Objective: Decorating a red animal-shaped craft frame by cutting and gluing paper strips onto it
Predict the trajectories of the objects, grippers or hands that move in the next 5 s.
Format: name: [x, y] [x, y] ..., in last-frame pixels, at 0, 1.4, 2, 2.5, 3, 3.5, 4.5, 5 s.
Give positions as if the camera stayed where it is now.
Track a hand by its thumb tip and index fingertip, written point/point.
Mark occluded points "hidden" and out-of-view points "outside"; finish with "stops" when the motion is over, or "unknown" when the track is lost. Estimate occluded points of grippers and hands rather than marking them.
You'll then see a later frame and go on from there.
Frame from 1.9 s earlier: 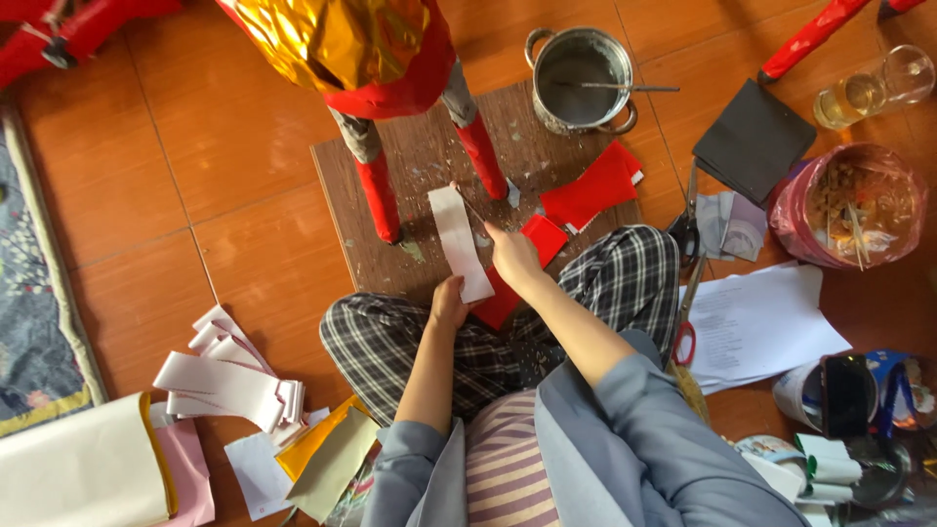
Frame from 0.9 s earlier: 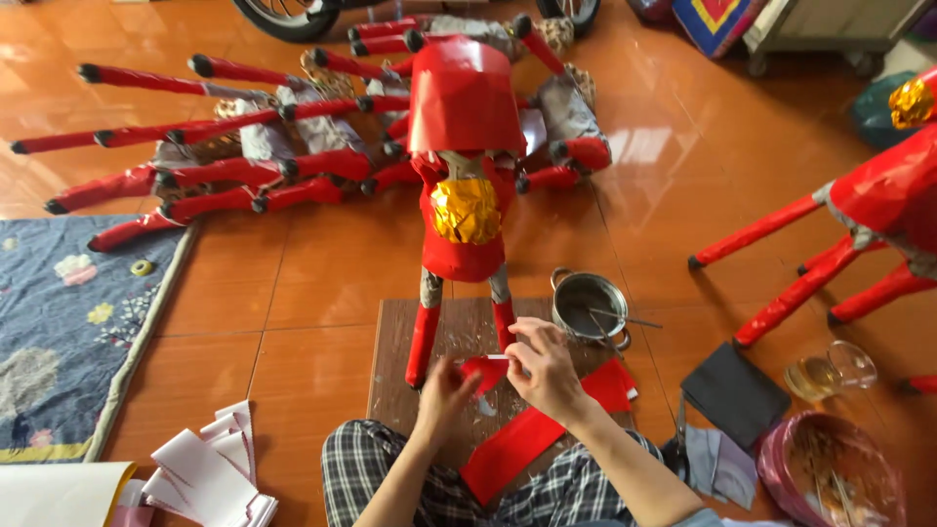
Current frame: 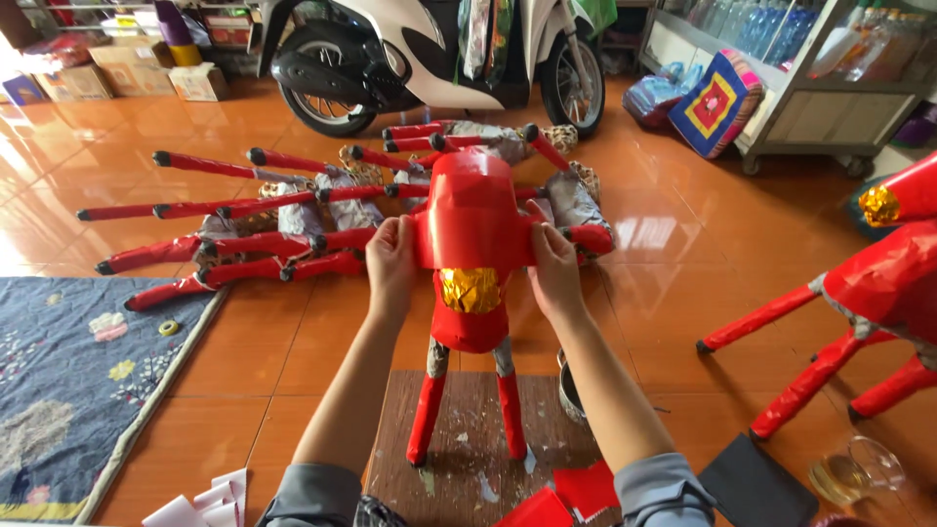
red paper strip with white back: [536, 512] [536, 512] [536, 512] outside outside [533, 525] [478, 499] [473, 493]
thin glue stick: [610, 407] [610, 407] [610, 407] [610, 407] [610, 407] [610, 407] [572, 416] [573, 445]
left hand: [403, 217]/[414, 237] [435, 240]/[422, 208] [409, 281]/[424, 271] outside outside outside [453, 525]/[455, 526] [479, 524]/[472, 526]
right hand: [528, 209]/[522, 233] [507, 248]/[519, 218] [508, 297]/[510, 269] outside outside [552, 515]/[567, 506] [570, 451]/[563, 447] [584, 488]/[571, 486]

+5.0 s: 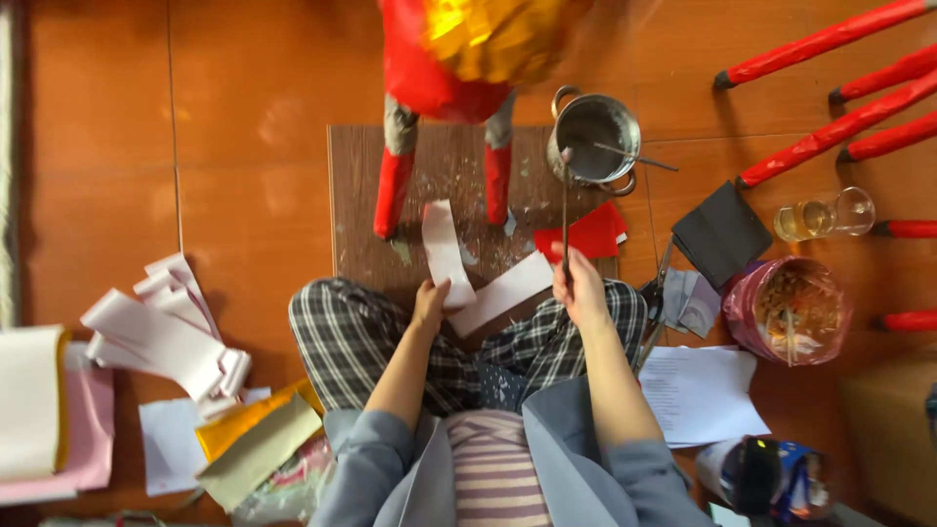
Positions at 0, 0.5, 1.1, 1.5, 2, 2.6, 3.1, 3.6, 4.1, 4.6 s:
red paper strip with white back: [445, 253] [448, 257] [438, 251] [440, 254] [438, 258] [438, 255] [438, 239] [484, 269] outside outside
thin glue stick: [565, 214] [438, 241] [459, 322] [486, 303] [452, 243] [459, 235] [592, 174] [612, 178] stops
left hand: [451, 277]/[445, 278] [452, 289]/[446, 285] [440, 283]/[438, 285] [439, 286]/[435, 288] [444, 293]/[436, 289] [435, 307]/[443, 291] [438, 244]/[435, 241] [483, 273]/[468, 238] outside outside
right hand: [567, 252]/[552, 248] [473, 269]/[463, 257] [502, 353]/[489, 342] [517, 349]/[506, 330] [476, 278]/[461, 257] [479, 272]/[463, 256] [591, 210]/[590, 194] [511, 238]/[504, 244] outside outside

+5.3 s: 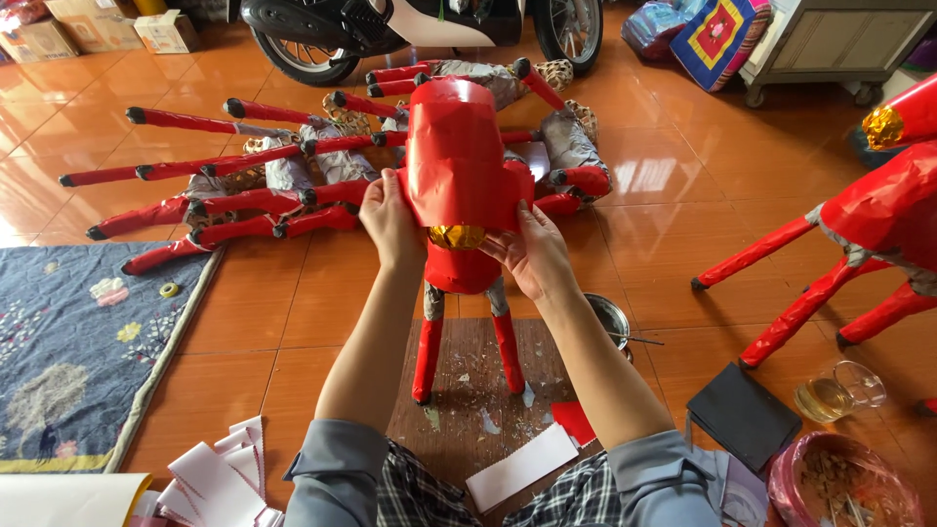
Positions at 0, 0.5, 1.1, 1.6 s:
left hand: [385, 173]/[400, 184] [393, 169]/[409, 186] [401, 171]/[416, 179] [438, 195]/[430, 189]
right hand: [520, 201]/[508, 199] [502, 207]/[492, 205] [495, 202]/[487, 202] [479, 213]/[478, 207]

